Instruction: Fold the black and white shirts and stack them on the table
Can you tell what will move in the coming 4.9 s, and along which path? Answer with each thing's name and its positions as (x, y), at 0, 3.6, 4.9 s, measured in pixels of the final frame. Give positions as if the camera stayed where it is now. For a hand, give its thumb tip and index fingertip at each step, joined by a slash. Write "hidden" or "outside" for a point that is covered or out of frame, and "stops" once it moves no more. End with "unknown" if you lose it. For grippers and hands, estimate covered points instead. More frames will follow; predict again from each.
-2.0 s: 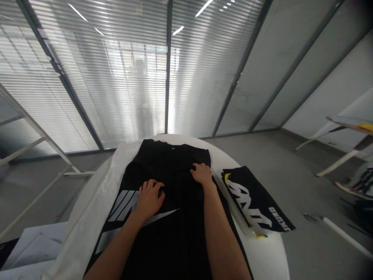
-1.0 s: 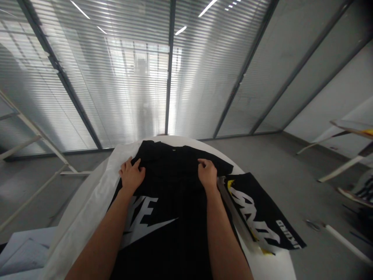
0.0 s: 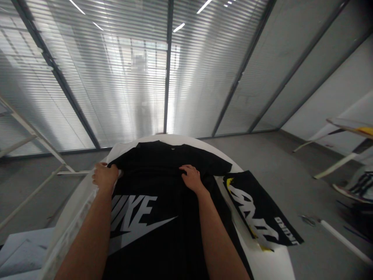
left hand: (114, 166)/(106, 165) (128, 148)/(125, 138) (144, 161)/(144, 156)
right hand: (185, 174)/(179, 169) (169, 175)/(166, 168) (169, 175)/(166, 168)

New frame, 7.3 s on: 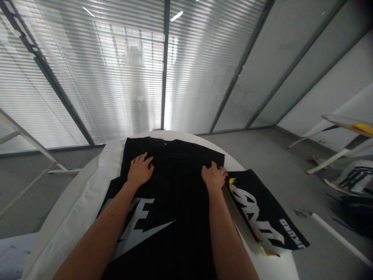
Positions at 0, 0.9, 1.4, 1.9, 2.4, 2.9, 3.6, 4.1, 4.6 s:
right hand: (206, 167)/(213, 163) (205, 167)/(208, 163) (215, 162)/(214, 154) (215, 161)/(218, 157) (213, 166)/(216, 154) (196, 166)/(191, 154) (202, 168)/(201, 159) (201, 164)/(198, 160) (191, 166)/(189, 161)

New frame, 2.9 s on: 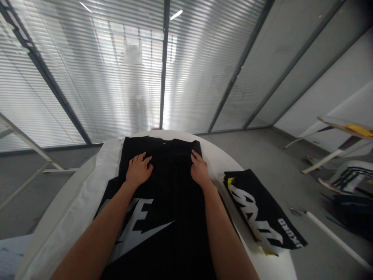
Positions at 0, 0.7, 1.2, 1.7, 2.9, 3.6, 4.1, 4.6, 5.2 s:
right hand: (196, 166)/(190, 154) (202, 168)/(200, 159) (200, 164)/(197, 160) (190, 166)/(188, 160) (202, 164)/(205, 158) (201, 163)/(201, 158) (196, 162)/(196, 158) (180, 162)/(178, 150) (165, 173)/(161, 171)

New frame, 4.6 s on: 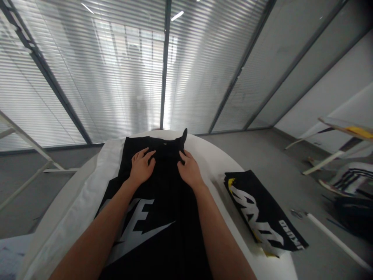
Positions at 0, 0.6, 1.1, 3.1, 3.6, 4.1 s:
black Nike T-shirt: (162, 208) (159, 210) (157, 215) (144, 226) (162, 236) (160, 234)
left hand: (153, 158)/(155, 151) (161, 160)/(164, 155) (162, 161)/(164, 154) (124, 174)/(129, 164) unknown
right hand: (181, 162)/(179, 150) (166, 174)/(161, 171) (165, 187)/(162, 180) (162, 201)/(164, 177) (187, 199)/(180, 176) (176, 225)/(162, 209)

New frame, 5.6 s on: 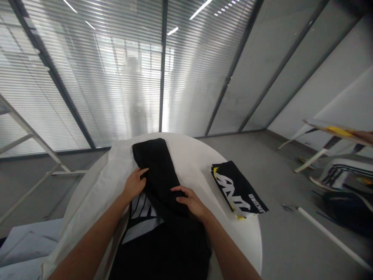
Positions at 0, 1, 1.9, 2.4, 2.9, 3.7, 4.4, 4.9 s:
black Nike T-shirt: (163, 212) (166, 212) (175, 209) (172, 210) (172, 205) (178, 203) (181, 197) (182, 193)
left hand: (143, 178)/(148, 168) (146, 178)/(147, 163) (163, 164)/(162, 154) (151, 173)/(152, 175) (157, 169)/(156, 162) (168, 177)/(170, 170) (172, 181)/(177, 174) (176, 184)/(178, 183)
right hand: (178, 201)/(172, 191) (186, 201)/(176, 185) (190, 194)/(183, 180) (194, 179)/(189, 178) (178, 176)/(177, 167) (185, 175)/(186, 171) (186, 181)/(184, 173) (187, 179)/(186, 170)

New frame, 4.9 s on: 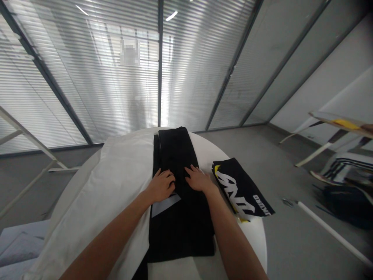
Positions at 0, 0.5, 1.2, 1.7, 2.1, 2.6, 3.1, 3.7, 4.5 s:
black Nike T-shirt: (181, 193) (180, 187) (178, 178) (176, 174) stops
left hand: (174, 184)/(176, 183) (169, 185)/(174, 180) (168, 182)/(177, 176) (165, 173)/(169, 171) (168, 179)/(171, 176) (161, 189)/(169, 175) (159, 193)/(161, 197) (160, 190)/(158, 188) (157, 190)/(156, 186)
right hand: (186, 178)/(184, 167) (186, 176)/(187, 167) (184, 173)/(185, 166) (184, 169)/(185, 163) (184, 180)/(186, 173) (176, 195)/(172, 193) (174, 216)/(172, 199) (176, 210)/(173, 188) (188, 199)/(193, 181)

